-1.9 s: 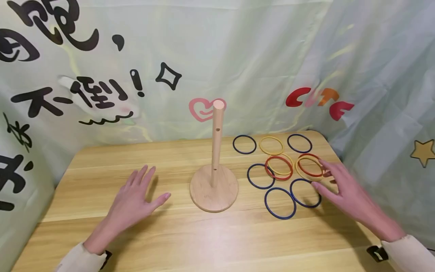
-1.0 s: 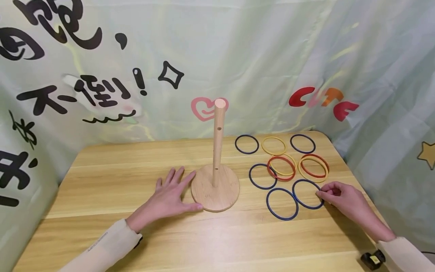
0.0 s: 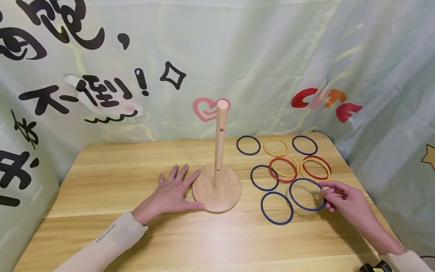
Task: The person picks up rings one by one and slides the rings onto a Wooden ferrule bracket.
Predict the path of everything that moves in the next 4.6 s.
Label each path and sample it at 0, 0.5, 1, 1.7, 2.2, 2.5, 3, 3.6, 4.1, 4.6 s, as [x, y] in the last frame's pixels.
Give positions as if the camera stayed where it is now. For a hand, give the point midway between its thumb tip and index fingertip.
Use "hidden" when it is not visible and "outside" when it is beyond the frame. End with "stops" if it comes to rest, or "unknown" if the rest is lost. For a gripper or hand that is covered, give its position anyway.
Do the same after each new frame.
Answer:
blue plastic ring: [308, 195] [300, 181] [288, 151] [237, 117] [222, 137] [219, 154] [217, 171] [217, 182] [217, 188] [217, 187]
right hand: [323, 189] [317, 175] [308, 143] [261, 108] [243, 128] [237, 147] [234, 165] [232, 176] [232, 181] [233, 181]

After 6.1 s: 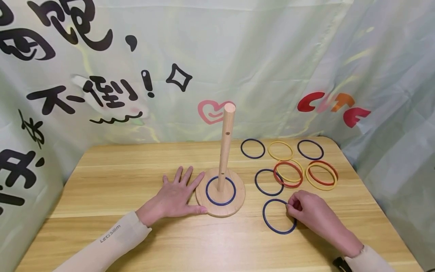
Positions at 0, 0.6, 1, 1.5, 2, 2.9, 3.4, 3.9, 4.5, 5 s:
blue plastic ring: [280, 216] [271, 215] [264, 197] [258, 165] [239, 127] [224, 156] [224, 176] [221, 187] [221, 190] [221, 190]
right hand: [293, 209] [286, 207] [281, 189] [281, 155] [268, 118] [245, 152] [242, 172] [238, 182] [237, 185] [253, 182]

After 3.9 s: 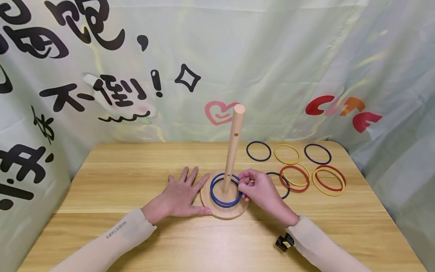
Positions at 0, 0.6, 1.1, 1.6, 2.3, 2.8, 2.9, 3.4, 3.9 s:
blue plastic ring: [275, 185] [275, 185] [275, 185] [275, 185] [271, 192] [272, 205] [271, 205] [269, 201] [266, 181]
right hand: [243, 184] [243, 187] [258, 184] [283, 188] [289, 199] [289, 203] [288, 203] [286, 196] [284, 175]

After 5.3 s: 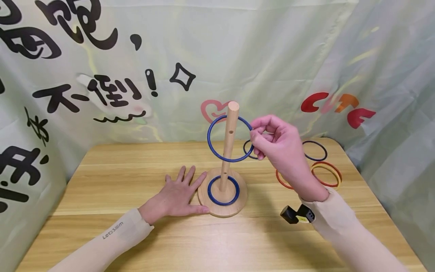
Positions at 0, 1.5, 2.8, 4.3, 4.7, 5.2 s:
blue plastic ring: [231, 138] [224, 187] stops
red plastic ring: [290, 175] [290, 175] [290, 175] [283, 175] [272, 173] [257, 189]
right hand: [254, 132] [241, 182] [248, 182] [285, 188] [287, 182] [276, 179]

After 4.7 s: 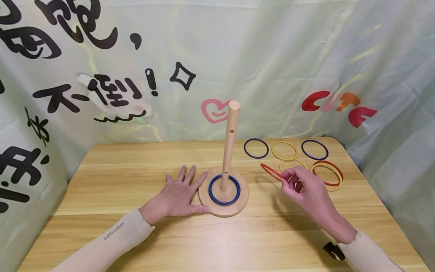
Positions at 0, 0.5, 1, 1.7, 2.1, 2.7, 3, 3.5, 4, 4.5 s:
red plastic ring: [273, 172] [258, 188] [250, 171] [237, 125] [243, 122] [227, 154] [226, 171] [225, 183] [224, 187] [223, 189]
right hand: [288, 181] [278, 178] [271, 159] [261, 116] [258, 118] [245, 148] [243, 166] [240, 178] [238, 181] [237, 183]

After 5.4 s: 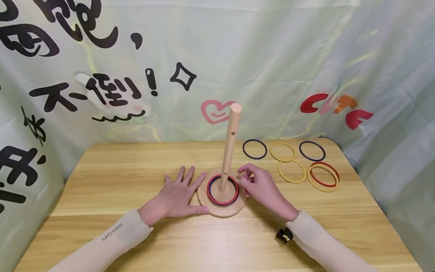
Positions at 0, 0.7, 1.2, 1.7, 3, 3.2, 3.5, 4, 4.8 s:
yellow plastic ring: [282, 152] [282, 152] [282, 152] [284, 152] [268, 168] [267, 166] [264, 144] [241, 127] [227, 152]
right hand: [244, 177] [289, 161] [289, 162] [290, 163] [289, 161] [286, 158] [284, 136] [262, 120] [245, 147]

